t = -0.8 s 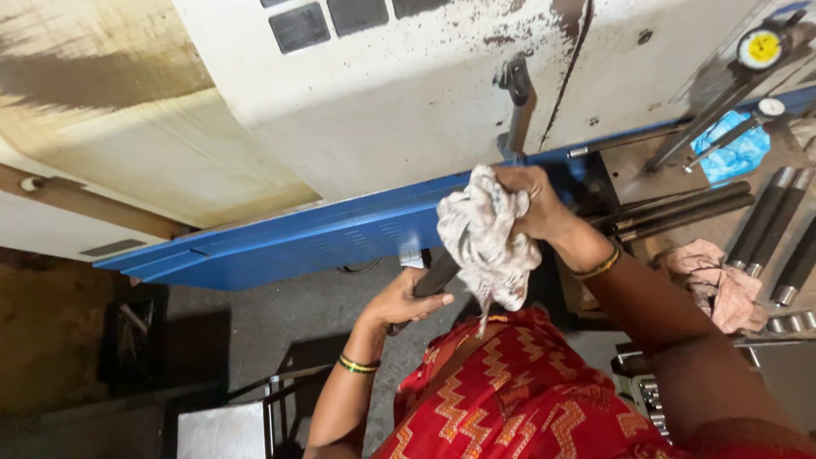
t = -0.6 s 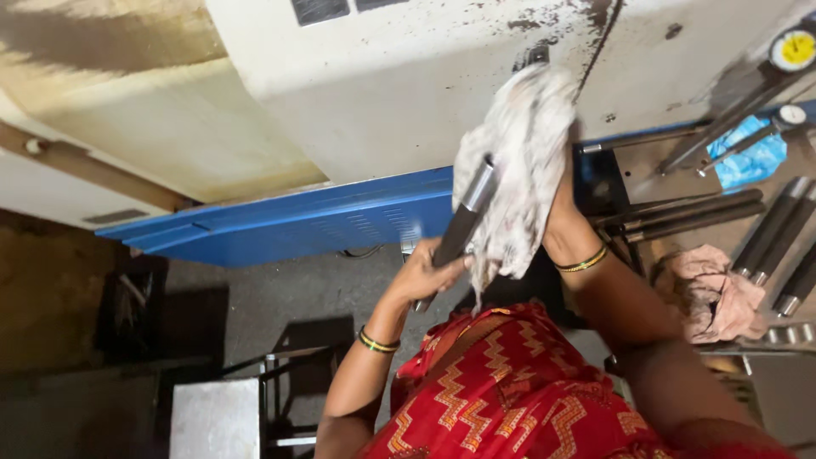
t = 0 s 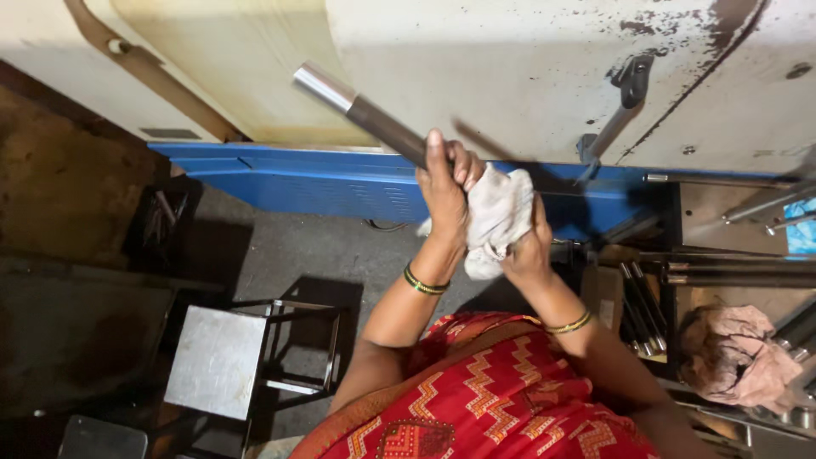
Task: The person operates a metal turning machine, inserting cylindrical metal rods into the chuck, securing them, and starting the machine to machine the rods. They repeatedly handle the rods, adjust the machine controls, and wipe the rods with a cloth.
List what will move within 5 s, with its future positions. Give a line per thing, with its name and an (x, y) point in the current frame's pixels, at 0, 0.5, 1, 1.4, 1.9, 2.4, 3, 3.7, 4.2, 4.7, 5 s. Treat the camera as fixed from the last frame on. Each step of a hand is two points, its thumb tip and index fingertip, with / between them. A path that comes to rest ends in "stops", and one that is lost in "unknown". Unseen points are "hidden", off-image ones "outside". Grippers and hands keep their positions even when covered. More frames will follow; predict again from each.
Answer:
dark metal rod with shiny ends: (405, 143) (390, 123) (414, 140) (405, 147) (437, 148) (505, 205) (498, 236) (500, 259) (539, 249) (652, 242) (721, 236)
stained white patterned cloth: (495, 219) (517, 258) (519, 228) (476, 310) (476, 299) (589, 238) (566, 230) (576, 278) (748, 331) (771, 340) (771, 340)
left hand: (431, 130)/(448, 158) (389, 111)/(414, 137) (423, 129)/(439, 154) (417, 165)/(435, 190) (459, 171)/(467, 196) (516, 223)/(507, 220) (494, 251)/(491, 230) (492, 268)/(493, 248) (533, 264)/(524, 250) (640, 258)/(633, 236) (626, 254)/(626, 222)
right hand: (486, 231)/(500, 208) (511, 243)/(508, 217) (510, 264)/(519, 233) (492, 305)/(481, 274) (486, 298)/(501, 277) (647, 227)/(647, 198) (585, 193)/(603, 189) (600, 247)/(606, 244) (778, 332)/(799, 336) (650, 248)/(669, 228) (711, 245)/(732, 238)

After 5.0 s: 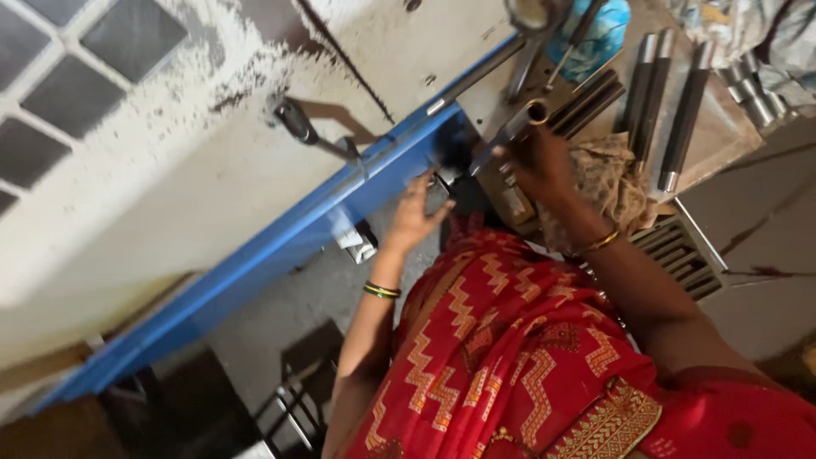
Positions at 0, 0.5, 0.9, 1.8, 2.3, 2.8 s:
dark metal rod with shiny ends: (501, 139) (526, 94) (522, 99) (515, 89) (514, 79) (515, 77)
left hand: (450, 206)/(432, 174) (371, 335)/(374, 342) (357, 294)/(362, 291) (385, 288)/(389, 285) stops
right hand: (499, 153)/(510, 134) (514, 108)/(527, 84) (506, 119)/(517, 96) (497, 117)/(511, 94) (496, 109)/(512, 90) (496, 110)/(510, 87)

